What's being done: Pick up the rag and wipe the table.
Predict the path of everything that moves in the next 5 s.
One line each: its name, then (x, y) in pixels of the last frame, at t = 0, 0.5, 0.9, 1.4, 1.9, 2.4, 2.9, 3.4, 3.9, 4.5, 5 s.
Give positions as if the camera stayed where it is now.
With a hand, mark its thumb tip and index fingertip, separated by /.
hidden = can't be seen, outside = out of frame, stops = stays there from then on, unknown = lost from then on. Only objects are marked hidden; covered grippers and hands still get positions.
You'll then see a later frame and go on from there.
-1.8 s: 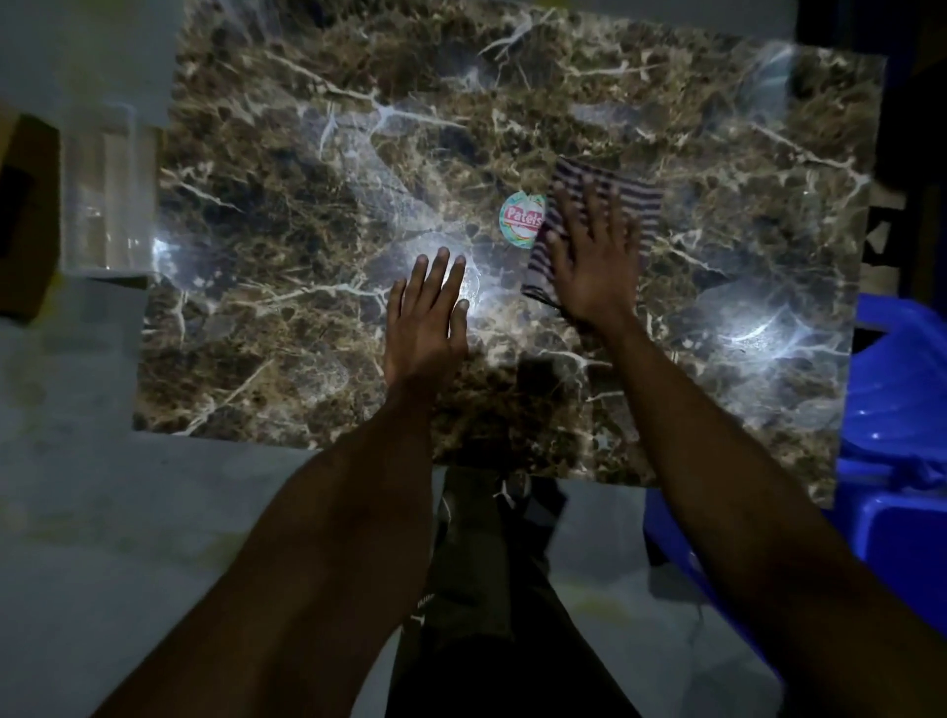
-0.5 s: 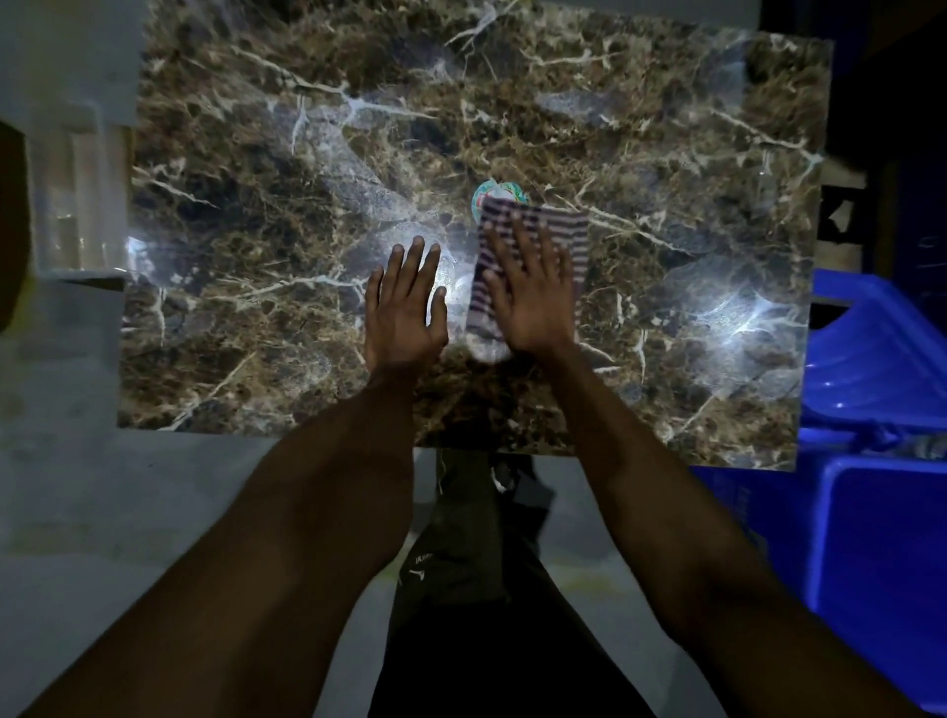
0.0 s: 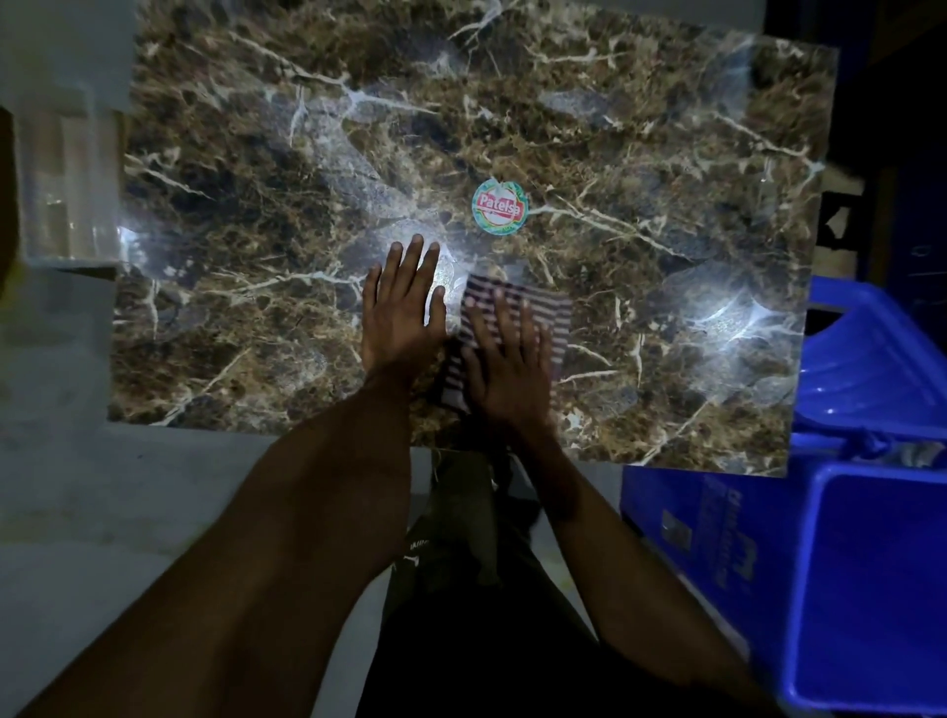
striped cloth rag: (507, 348) (582, 364) (535, 309) (522, 385) (615, 383) (600, 347) (643, 437) (731, 458) (769, 430) (769, 388) (647, 351)
left hand: (434, 288)/(429, 244) (433, 288)/(428, 243) (434, 288)/(429, 245) (434, 288)/(429, 244) (435, 290)/(428, 245) (456, 322)/(442, 286) (572, 414)/(558, 373) (595, 429)/(573, 381) (595, 431)/(570, 379) (618, 437)/(571, 386) (582, 342)/(575, 336)
right hand: (472, 350)/(480, 307) (547, 357)/(567, 318) (501, 307)/(511, 266) (485, 388)/(495, 345) (586, 376)/(610, 339) (566, 346)/(576, 305) (606, 437)/(621, 401) (702, 448)/(720, 410) (748, 419)/(761, 380) (743, 379)/(756, 340) (613, 350)/(620, 308)

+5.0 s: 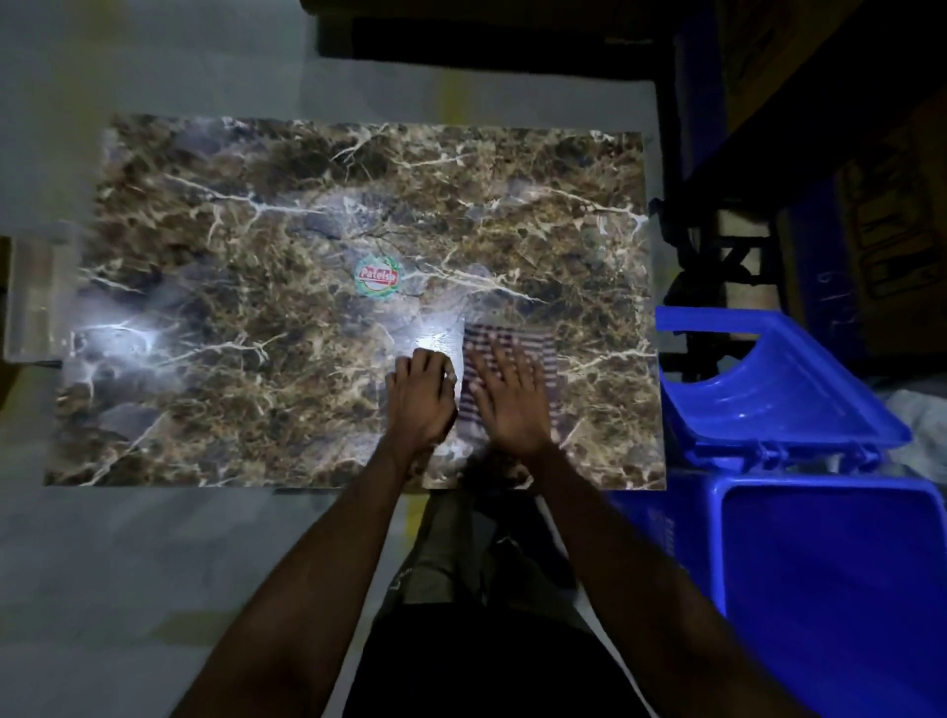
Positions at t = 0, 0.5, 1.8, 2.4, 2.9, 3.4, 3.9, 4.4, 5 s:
striped cloth rag: (509, 382) (493, 357) (503, 316) (507, 320) (513, 332) (547, 321) (543, 322) (548, 365) (639, 471)
left hand: (447, 378)/(444, 374) (432, 333)/(424, 307) (432, 331)/(425, 302) (432, 331)/(425, 302) (431, 330)/(423, 298) (432, 332)/(422, 298) (428, 332)/(424, 298) (438, 350)/(444, 315) (466, 396)/(461, 366)
right hand: (480, 383)/(480, 347) (462, 361)/(462, 325) (474, 311)/(476, 277) (477, 314)/(476, 280) (484, 329)/(492, 294) (519, 317)/(533, 284) (517, 318)/(524, 282) (522, 359)/(527, 325) (612, 462)/(622, 425)

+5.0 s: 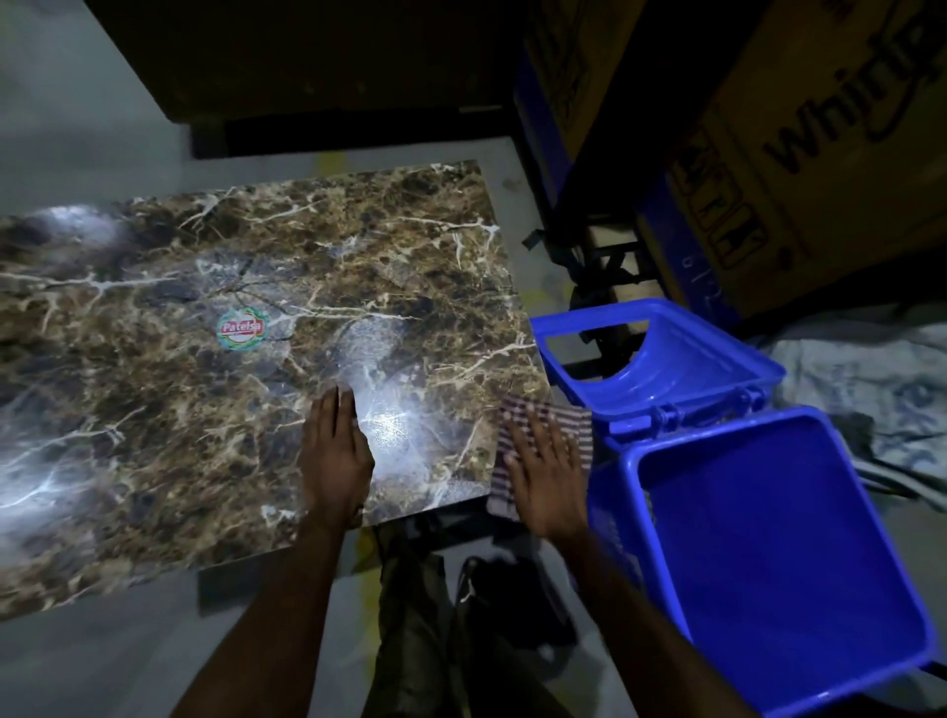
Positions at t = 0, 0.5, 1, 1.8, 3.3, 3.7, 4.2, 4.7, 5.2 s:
striped cloth rag: (542, 457) (478, 395) (491, 342) (460, 331) (438, 311) (390, 257) (410, 285) (328, 304) (332, 216)
left hand: (352, 426)/(343, 397) (359, 423)/(352, 389) (359, 422)/(351, 387) (362, 318)/(345, 293) (339, 316)/(319, 294) (330, 315)/(320, 296) (277, 282)/(286, 276) (258, 278)/(266, 257) (259, 281)/(269, 258)
right hand: (514, 456)/(515, 417) (448, 396)/(450, 358) (463, 332)/(473, 304) (432, 338)/(430, 304) (411, 321)/(401, 290) (358, 253)/(362, 228) (385, 290)/(385, 262) (305, 315)/(295, 283) (305, 216)/(309, 189)

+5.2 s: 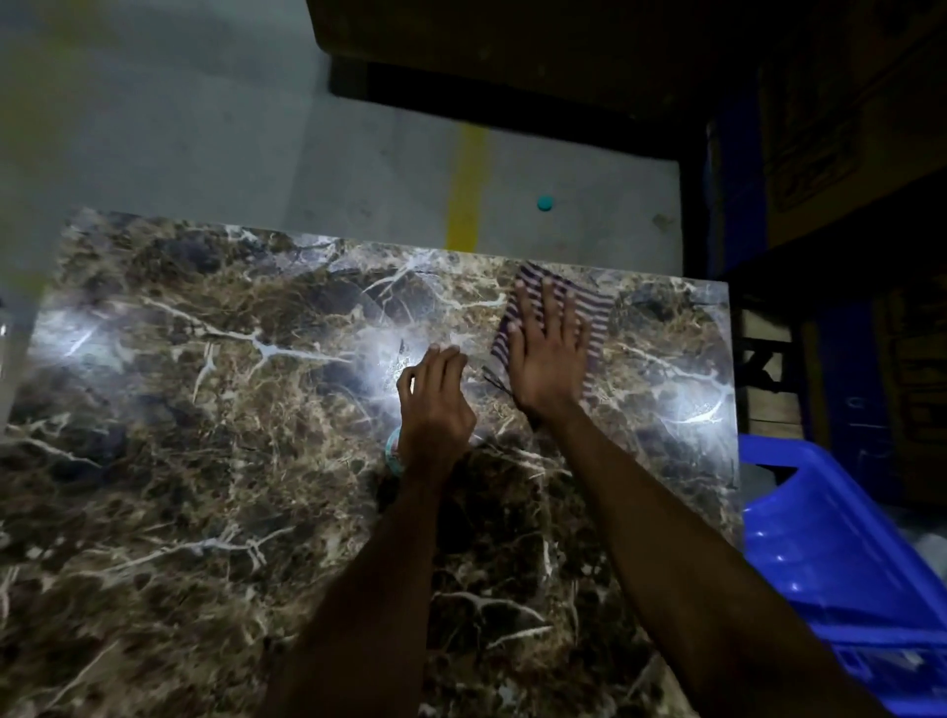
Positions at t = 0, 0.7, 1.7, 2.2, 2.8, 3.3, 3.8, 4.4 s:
striped cloth rag: (550, 333) (546, 305) (564, 386) (583, 330) (650, 322) (678, 357) (659, 378) (651, 373)
left hand: (446, 393)/(460, 363) (470, 380)/(468, 340) (471, 381)/(473, 336) (477, 382)/(475, 342) (547, 350)/(533, 317) (551, 351)/(542, 311) stops
right hand: (520, 325)/(530, 287) (514, 292)/(524, 257) (535, 384)/(531, 343) (553, 322)/(557, 286) (625, 309)/(628, 272) (651, 347)/(647, 311) (631, 373)/(625, 335) (622, 368)/(623, 327)

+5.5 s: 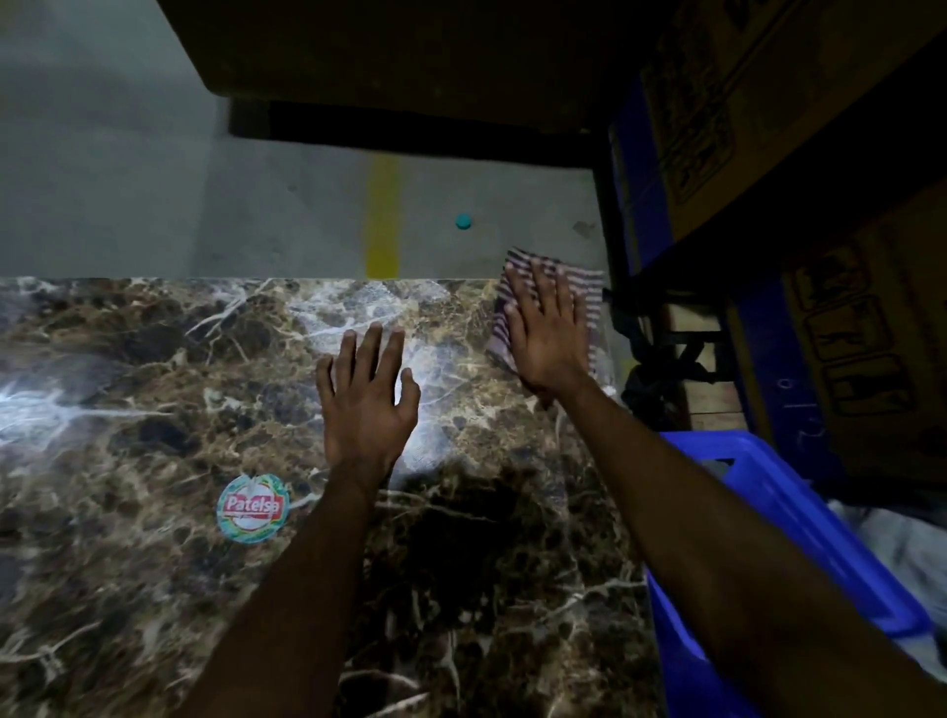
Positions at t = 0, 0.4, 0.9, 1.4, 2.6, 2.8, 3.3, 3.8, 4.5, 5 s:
striped cloth rag: (547, 317) (470, 323) (591, 374) (605, 465) (414, 499) (418, 543) (406, 497) (551, 542) (596, 474) (602, 468)
left hand: (401, 375)/(391, 334) (401, 376)/(391, 335) (402, 376)/(392, 334) (401, 376)/(391, 334) (327, 513)/(340, 464) (341, 522)/(342, 476) (340, 530)/(337, 475) (368, 527)/(366, 473) (414, 489)/(391, 474) (516, 422)/(512, 379)
right hand: (514, 309)/(519, 271) (439, 325)/(432, 284) (561, 366)/(574, 326) (575, 460)/(589, 415) (375, 502)/(374, 451) (379, 555)/(373, 502) (362, 500)/(366, 448) (521, 537)/(538, 488) (578, 458)/(600, 418) (583, 455)/(609, 416)

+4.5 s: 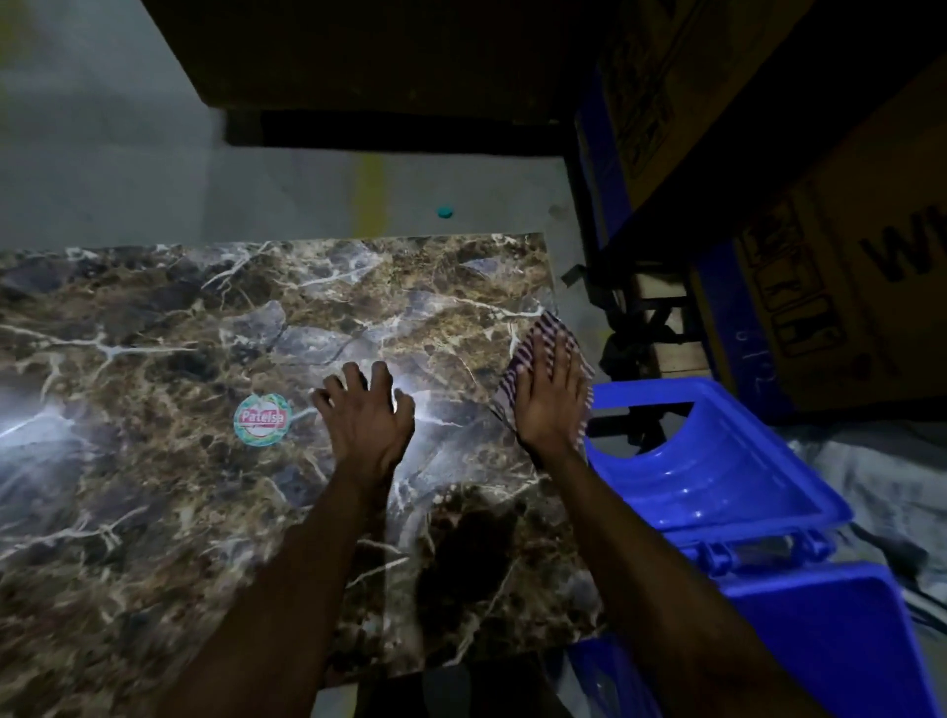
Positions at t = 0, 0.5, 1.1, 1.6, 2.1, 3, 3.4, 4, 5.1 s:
striped cloth rag: (545, 385) (549, 380) (535, 280) (561, 436) (588, 585) (544, 336) (527, 248) (541, 345) (598, 603)
left hand: (393, 399)/(374, 389) (476, 346)/(472, 312) (474, 347)/(472, 310) (480, 350)/(473, 314) (484, 440)/(472, 399) (488, 355)/(478, 355) (488, 354)/(475, 356) (489, 356)/(478, 354) outside/(395, 710)
right hand: (528, 371)/(546, 340) (532, 369)/(553, 338) (519, 272)/(533, 245) (545, 431)/(562, 396) (569, 595)/(581, 550) (536, 334)/(553, 301) (531, 233)/(554, 222) (550, 330)/(562, 336) (566, 622)/(579, 558)

